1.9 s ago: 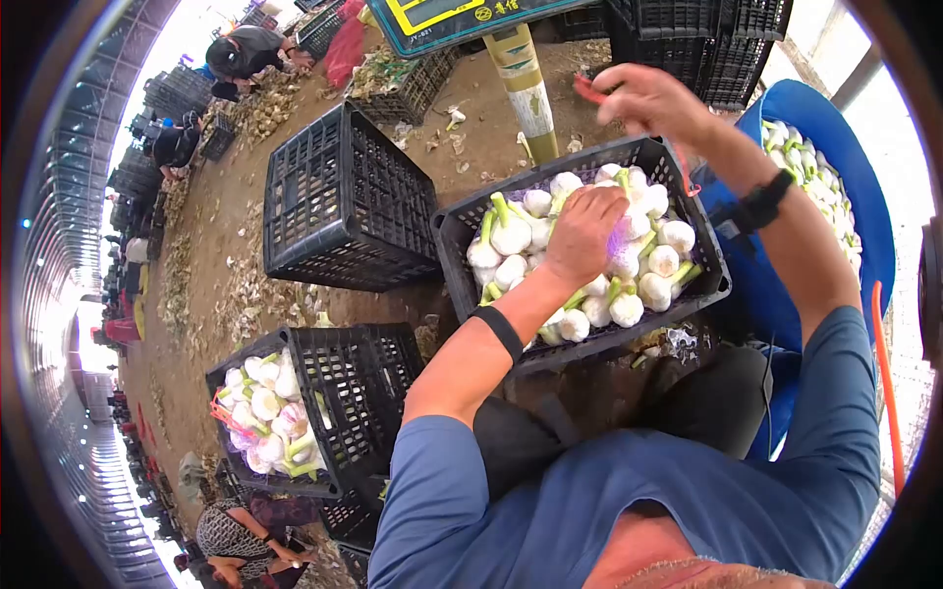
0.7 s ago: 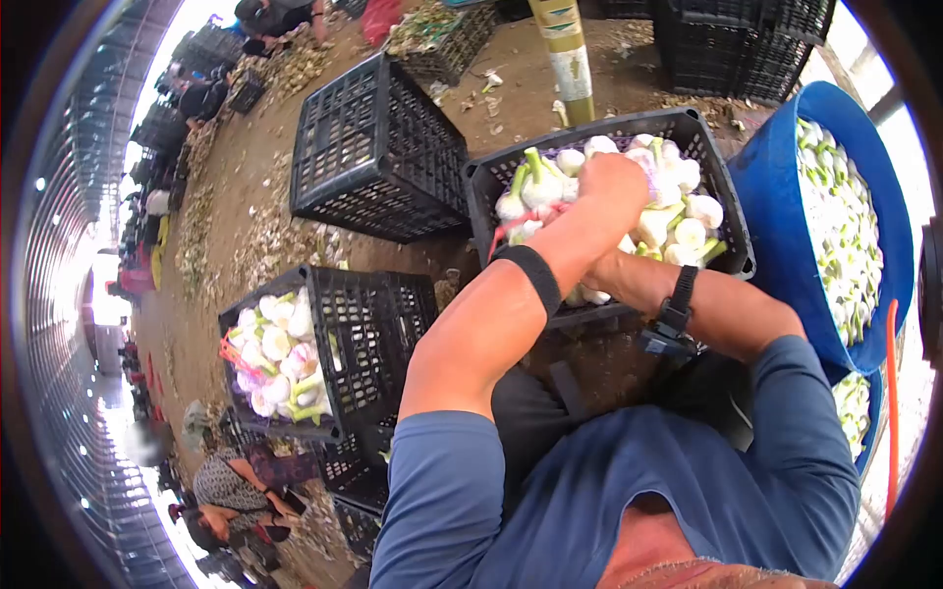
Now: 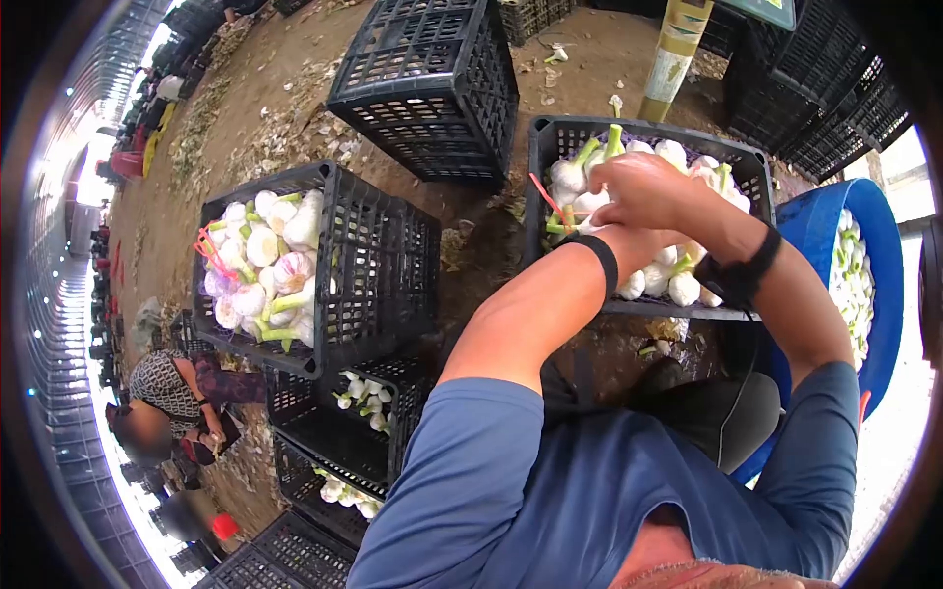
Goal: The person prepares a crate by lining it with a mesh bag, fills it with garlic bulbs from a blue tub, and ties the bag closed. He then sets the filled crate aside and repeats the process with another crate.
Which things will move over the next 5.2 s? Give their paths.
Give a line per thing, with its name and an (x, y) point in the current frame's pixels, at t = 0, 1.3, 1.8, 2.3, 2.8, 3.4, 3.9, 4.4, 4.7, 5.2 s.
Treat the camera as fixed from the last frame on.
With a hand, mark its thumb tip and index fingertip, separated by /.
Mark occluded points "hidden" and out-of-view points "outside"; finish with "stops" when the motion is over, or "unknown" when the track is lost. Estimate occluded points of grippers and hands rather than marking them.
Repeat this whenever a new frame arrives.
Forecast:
red plastic tie string: (551, 199) (651, 275) (674, 128) (688, 132) (713, 215) (706, 179) (699, 178) stops
left hand: (692, 218)/(704, 210) (693, 207)/(690, 202) (699, 222)/(701, 215) (712, 213)/(713, 206) (693, 191)/(683, 212) (697, 209)/(693, 223) (682, 203)/(679, 218) (689, 203)/(683, 212) (686, 197)/(684, 204) (686, 198)/(689, 208)
right hand: (603, 218)/(602, 191) (661, 282)/(651, 275) (728, 250)/(727, 246) (694, 150)/(697, 162) (729, 260)/(728, 247) (705, 180)/(707, 194) (692, 211)/(687, 195) (691, 218)/(699, 211) (703, 199)/(701, 189) (702, 211)/(695, 203)

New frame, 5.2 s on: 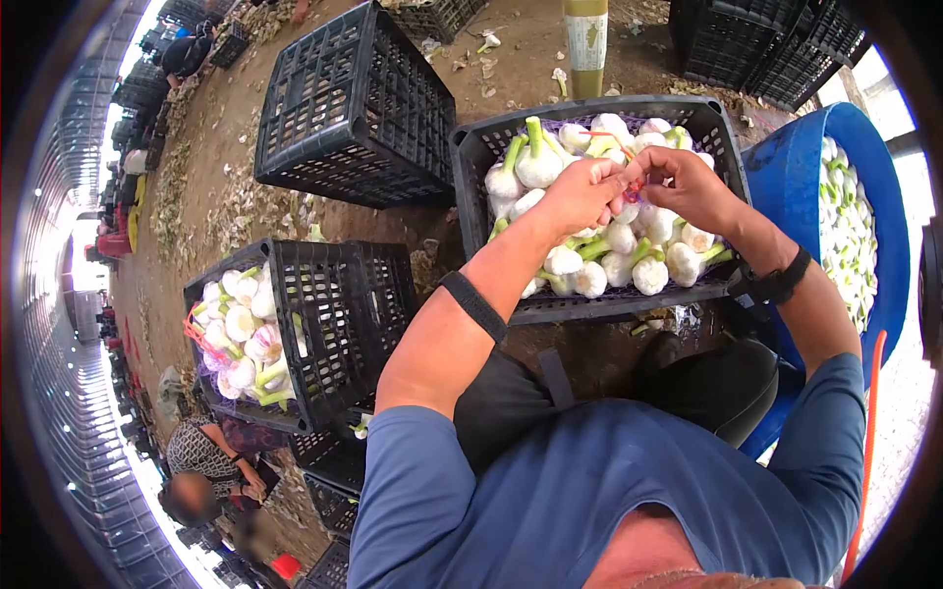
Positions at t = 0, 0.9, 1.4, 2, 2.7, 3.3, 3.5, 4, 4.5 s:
black plastic crate: (601, 209) (601, 209) (601, 209) (601, 209) (610, 213) (520, 352) (433, 498) outside outside
purple mesh bag of garlic: (604, 206) (606, 214) (606, 214) (606, 214) (609, 220) (530, 338) (446, 482) outside outside
red plastic tie string: (629, 162) (641, 191) (641, 191) (641, 191) (637, 217) (571, 358) (472, 577) outside outside
left hand: (627, 182)/(633, 191) (549, 208)/(551, 166) (441, 221)/(428, 197) (480, 252)/(473, 243) (486, 228)/(486, 236) (351, 452)/(388, 459) outside/(395, 587) outside outside
right hand: (645, 195)/(634, 188) (751, 300)/(748, 311) (664, 320)/(666, 303) (774, 396)/(782, 399) (729, 185)/(728, 187) (695, 112)/(715, 121) (596, 114)/(600, 116) (292, 576)/(287, 557) outside

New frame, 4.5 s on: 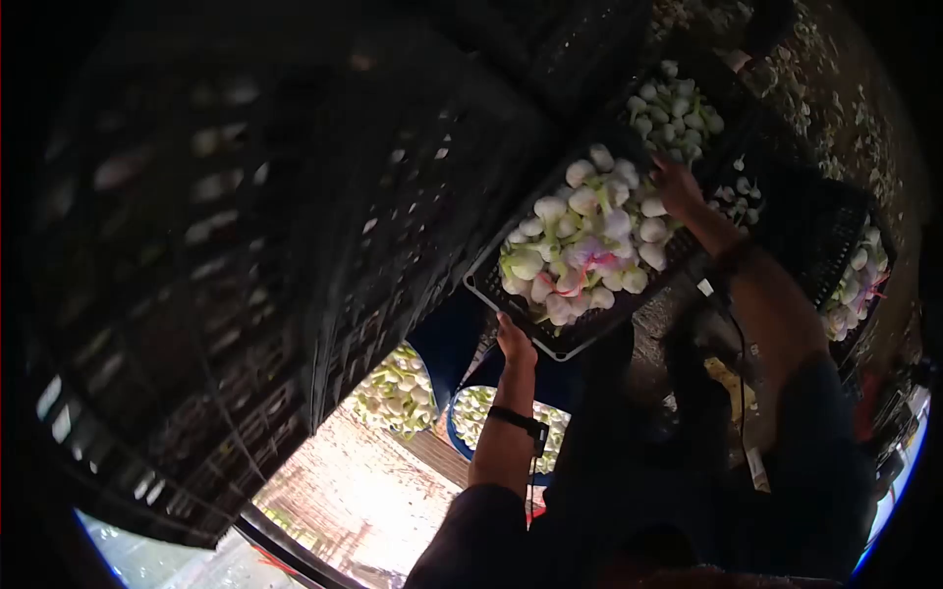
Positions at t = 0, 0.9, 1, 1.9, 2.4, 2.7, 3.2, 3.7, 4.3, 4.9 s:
black plastic crate: (584, 243) (558, 240) (553, 238) (554, 251) (537, 229) stops
purple mesh bag of garlic: (584, 240) (568, 242) (564, 241) (562, 252) (537, 235) stops
red plastic tie string: (589, 267) (561, 263) (559, 260) (556, 270) (561, 259) hidden hidden hidden hidden hidden
black plastic crate: (838, 396) (838, 396) (838, 396) (838, 396) (838, 396) (838, 396) (840, 396) (854, 460) (799, 522) (740, 474)
left hand: (497, 312)/(510, 309) (503, 313)/(505, 311) (509, 315)/(506, 313) (511, 322)/(504, 314) (581, 364)/(576, 358) (663, 331)/(658, 323) (693, 382)/(680, 378) (872, 421)/(879, 401) (768, 519)/(771, 515) (704, 475)/(713, 464)
right hand: (657, 174)/(654, 153) (656, 245)/(675, 230) (656, 246)/(674, 232) (650, 259)/(663, 243) (717, 334)/(713, 327) (767, 437)/(759, 439) (817, 407)/(811, 402) (820, 470)/(818, 464) (755, 515)/(744, 524) (689, 470)/(692, 463)

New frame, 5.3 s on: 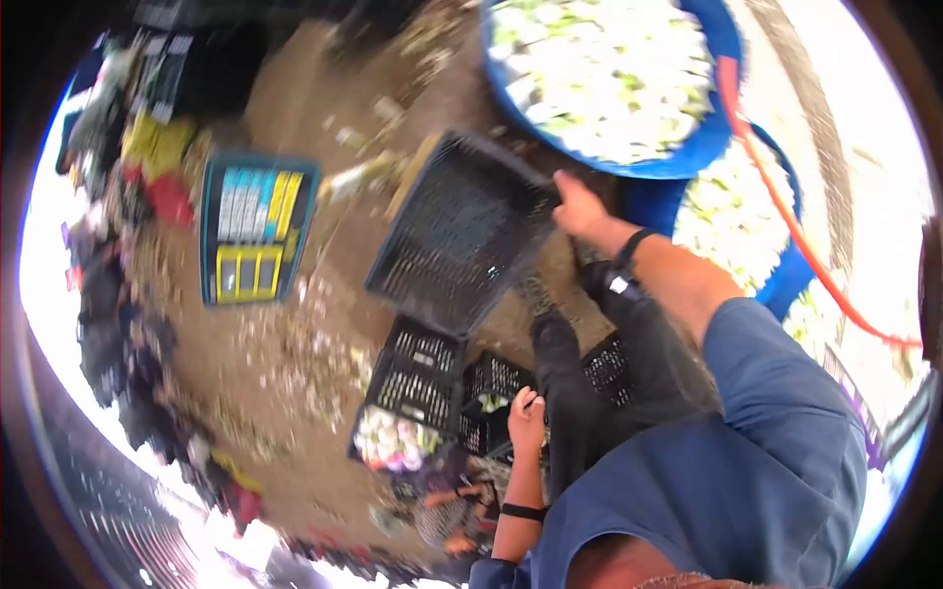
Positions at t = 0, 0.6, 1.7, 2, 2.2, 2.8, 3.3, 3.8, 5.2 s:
empty purple mesh bag: hidden hidden hidden hidden hidden (864, 443) (854, 458) (875, 462) (612, 504)
left hand: (539, 401)/(527, 389) (552, 381)/(543, 357) unknown
right hand: (561, 207)/(561, 173) (762, 444)/(760, 448) (804, 454)/(805, 451) (830, 448)/(831, 446) (847, 449)/(847, 447) (867, 449)/(866, 447) (852, 464)/(850, 461) (873, 457)/(874, 453) (665, 467)/(659, 456)

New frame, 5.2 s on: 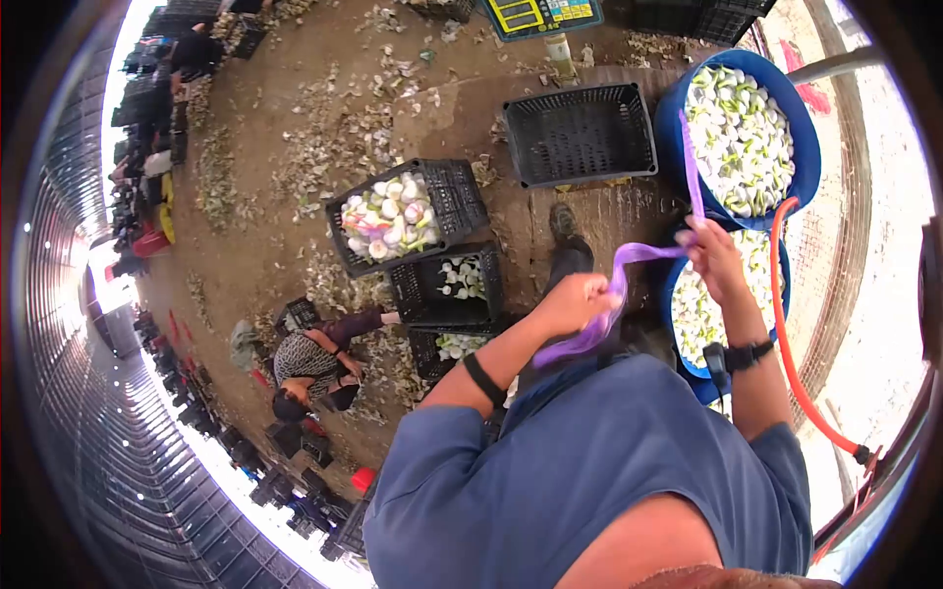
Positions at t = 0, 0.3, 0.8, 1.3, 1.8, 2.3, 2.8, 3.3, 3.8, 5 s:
empty purple mesh bag: (641, 252) (592, 193) (588, 183) (570, 160) (609, 153) (609, 146) (554, 148) (572, 137) (559, 144) (569, 138)
left hand: (616, 300)/(613, 305) (602, 200)/(602, 200) (597, 206)/(599, 209) (566, 148)/(560, 159) (590, 150)/(590, 153) (594, 138)/(584, 144) (516, 140)/(519, 146) (516, 161)/(516, 164) (456, 161)/(461, 162) (511, 152)/(515, 154)
right hand: (697, 224)/(692, 223) (598, 211)/(600, 206) (594, 182)/(599, 189) (577, 168)/(584, 152) (624, 136)/(619, 140) (628, 135)/(627, 146) (587, 160)/(587, 161) (652, 100)/(647, 107) (698, 117)/(692, 122) (623, 89)/(621, 97)

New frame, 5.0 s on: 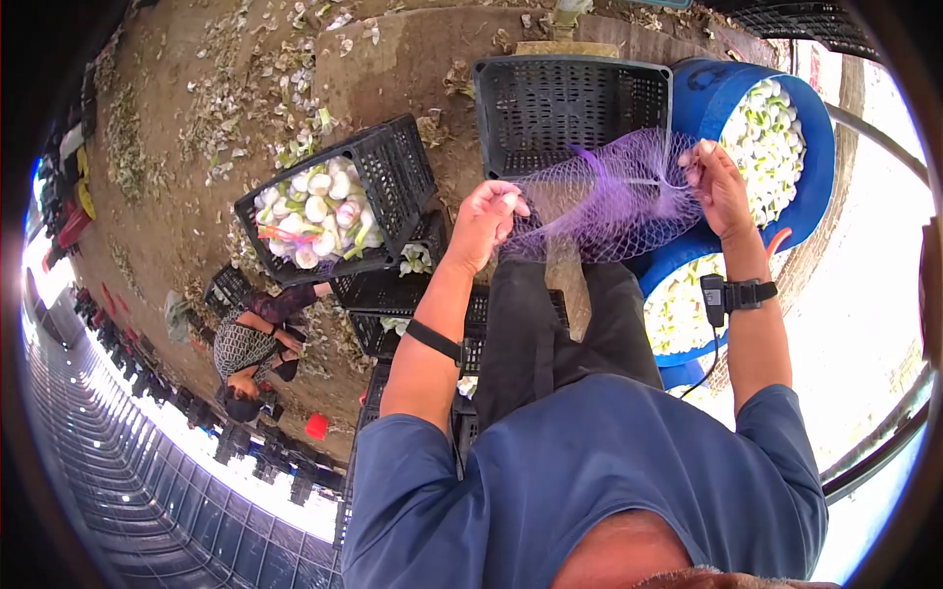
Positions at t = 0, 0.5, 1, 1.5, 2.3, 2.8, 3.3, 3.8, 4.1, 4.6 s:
empty purple mesh bag: (607, 197) (584, 221) (599, 226) (585, 229) (589, 186) (596, 141) (585, 118) (572, 106) (562, 72) (561, 91)
left hand: (508, 195)/(514, 196) (532, 176)/(540, 181) (540, 233)/(533, 213) (583, 185)/(565, 214) (498, 150)/(511, 181) (491, 159)/(486, 161) (489, 117)/(486, 120) (452, 101)/(455, 102) (448, 58)/(448, 62) (475, 129)/(472, 129)
right hand: (706, 145)/(695, 154) (659, 191)/(689, 125) (651, 172)/(651, 169) (590, 245)/(623, 151) (690, 169)/(680, 158) (713, 126)/(707, 128) (711, 102)/(709, 109) (701, 90)/(699, 96) (689, 62)/(696, 73) (678, 120)/(682, 130)

